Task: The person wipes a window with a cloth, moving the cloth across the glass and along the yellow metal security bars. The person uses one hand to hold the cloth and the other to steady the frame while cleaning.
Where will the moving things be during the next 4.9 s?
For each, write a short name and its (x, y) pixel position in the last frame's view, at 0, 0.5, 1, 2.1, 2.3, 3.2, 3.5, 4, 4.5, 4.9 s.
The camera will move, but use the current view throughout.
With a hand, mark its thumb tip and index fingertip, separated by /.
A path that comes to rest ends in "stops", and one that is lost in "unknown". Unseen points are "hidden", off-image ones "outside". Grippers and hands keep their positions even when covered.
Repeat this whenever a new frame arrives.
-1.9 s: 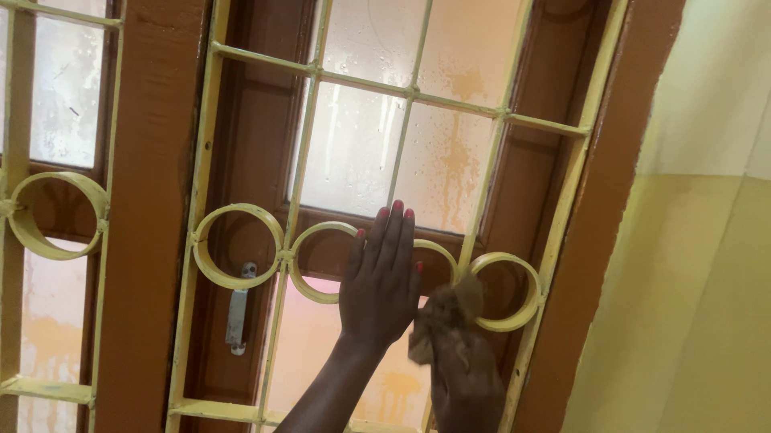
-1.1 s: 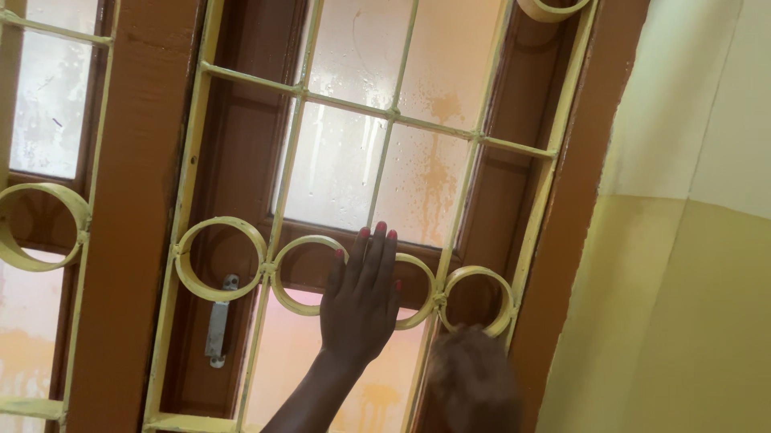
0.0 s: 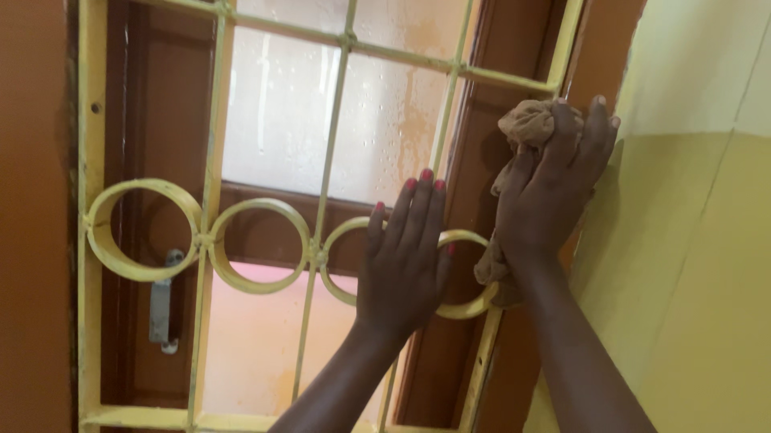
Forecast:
brown cleaning cloth: (528, 144) (515, 253) (486, 385) (372, 354) (376, 373) (383, 431) (330, 415) (309, 423) (257, 323) (248, 414)
left hand: (448, 246)/(435, 184) (432, 328)/(427, 278) (426, 348)/(422, 302) (332, 337)/(318, 291) (329, 345)/(317, 297) (324, 383)/(316, 329) (257, 376)/(251, 317) (238, 383)/(239, 328) (201, 345)/(192, 291) (187, 351)/(176, 291)
right hand: (525, 145)/(558, 104) (511, 261)/(545, 233) (482, 393)/(502, 371) (362, 352)/(359, 348) (353, 375)/(348, 371) outside/(379, 429) (337, 430)/(328, 416) outside/(286, 412) (258, 324)/(254, 316) (229, 426)/(217, 418)

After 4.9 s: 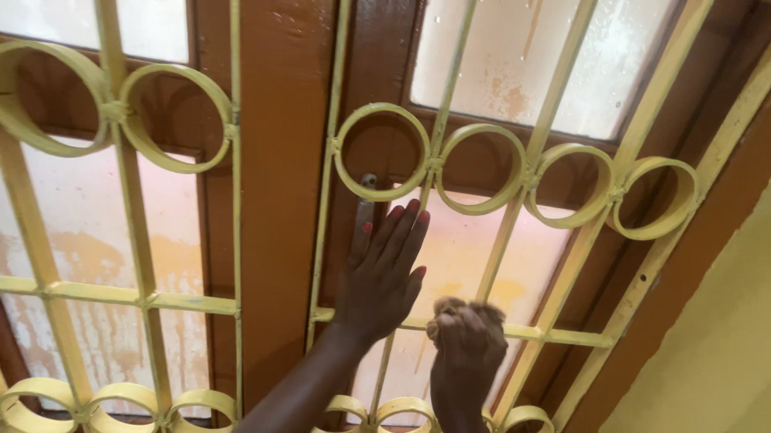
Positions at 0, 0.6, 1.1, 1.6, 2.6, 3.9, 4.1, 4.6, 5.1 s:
brown cleaning cloth: (464, 318) (429, 276) (413, 235) (396, 305) (352, 130) (260, 24) (261, 83) (269, 236) (251, 219)
left hand: (418, 265)/(418, 213) (329, 245)/(305, 196) (267, 307)/(251, 265) (293, 245)/(274, 195) (288, 247)/(268, 200) (201, 171)/(176, 110) (220, 222)/(195, 174) (193, 252)/(172, 205) (190, 270)/(174, 223)
right hand: (443, 327)/(440, 320) (431, 291)/(429, 257) (402, 264)/(394, 237) (381, 317)/(384, 310) (354, 183)/(348, 146) (251, 78)/(244, 27) (243, 126)/(247, 89) (248, 262)/(249, 245) (241, 260)/(234, 242)

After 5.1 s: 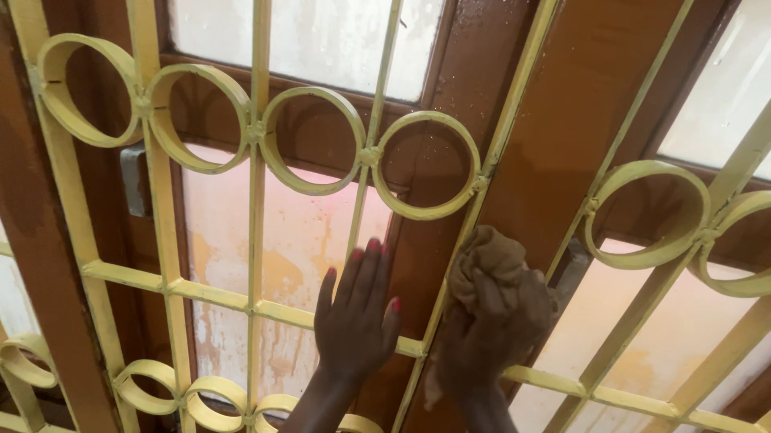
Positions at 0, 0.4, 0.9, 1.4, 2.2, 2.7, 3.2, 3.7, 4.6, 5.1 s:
brown cleaning cloth: (489, 267) (418, 356) (520, 168) (506, 199) (527, 124) outside outside outside outside outside
left hand: (391, 301)/(383, 253) (388, 319)/(383, 276) (382, 323)/(379, 278) (442, 191)/(427, 127) (457, 176)/(439, 93) outside outside outside outside outside
right hand: (468, 307)/(479, 292) (414, 358)/(415, 360) (489, 197)/(519, 171) (476, 228)/(499, 207) (506, 161)/(526, 120) outside outside outside outside outside

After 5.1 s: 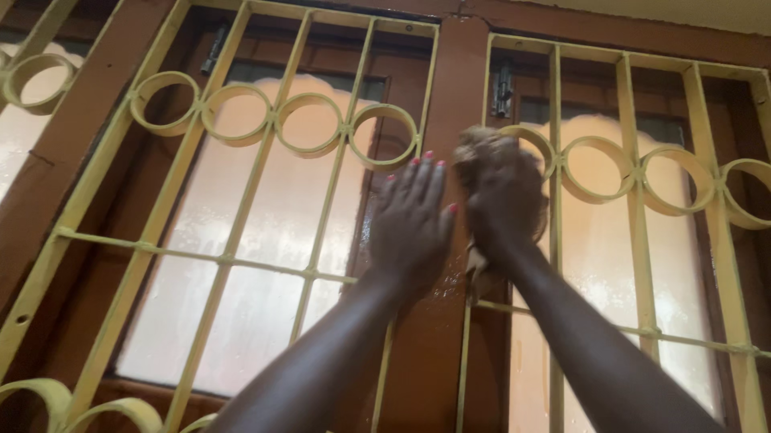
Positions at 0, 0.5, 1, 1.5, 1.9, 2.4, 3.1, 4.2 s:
brown cleaning cloth: (482, 154) (507, 131) (550, 195) (561, 181) (549, 201) (548, 243) (559, 296) (592, 315)
right hand: (472, 169)/(472, 143) (511, 133)/(514, 112) (554, 179)/(537, 165) (583, 162)/(594, 134) (562, 174)/(543, 162) (573, 244)/(549, 222) (546, 304)/(548, 299) (598, 320)/(570, 309)

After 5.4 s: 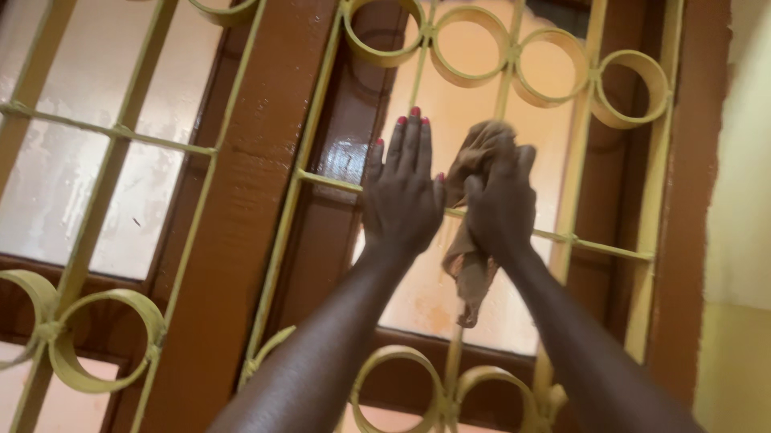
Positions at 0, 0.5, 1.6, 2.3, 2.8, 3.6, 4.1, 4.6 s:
brown cleaning cloth: (475, 180) (516, 221) (561, 172) (561, 210) (595, 250) (602, 279) (577, 244) (631, 142)
left hand: (438, 174)/(420, 119) (440, 200)/(416, 149) (516, 190)/(501, 134) (511, 203)/(498, 148) (512, 211)/(500, 151) (522, 215)/(505, 159) (523, 216)/(505, 160) (542, 154)/(547, 83)
right hand: (474, 179)/(494, 140) (524, 217)/(513, 195) (563, 160)/(605, 113) (556, 199)/(585, 156) (576, 246)/(590, 235) (595, 258)/(590, 238) (558, 215)/(566, 192) (606, 96)/(619, 72)

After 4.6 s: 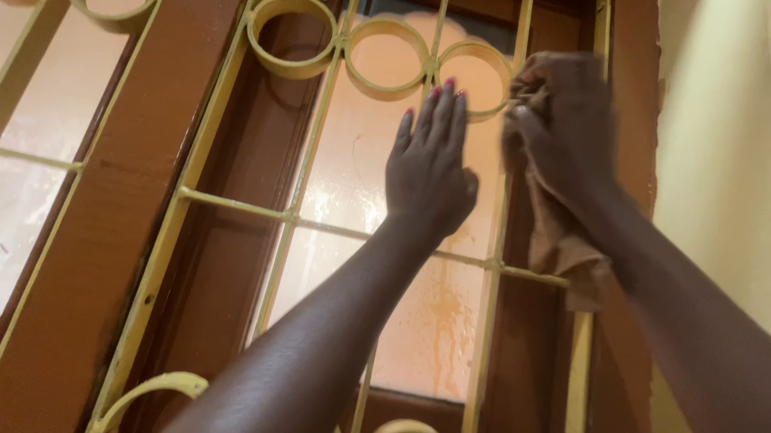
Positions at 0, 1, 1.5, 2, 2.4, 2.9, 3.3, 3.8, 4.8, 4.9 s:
brown cleaning cloth: (548, 156) (593, 176) (602, 199) (602, 248) (610, 292) (615, 301) (615, 304) (619, 376) outside outside
left hand: (461, 170)/(458, 94) (540, 179)/(515, 114) (533, 199)/(525, 123) (533, 238)/(516, 175) (540, 262)/(521, 208) (540, 311)/(532, 250) (539, 330)/(532, 264) (544, 387)/(524, 315) (444, 416)/(413, 341) (445, 419)/(414, 343)
right hand: (519, 107)/(528, 81) (622, 128)/(615, 106) (588, 161)/(619, 130) (590, 226)/(625, 194) (593, 271)/(633, 244) (601, 296)/(637, 275) (604, 308)/(635, 284) (606, 383)/(640, 348) outside/(618, 407) outside/(631, 421)

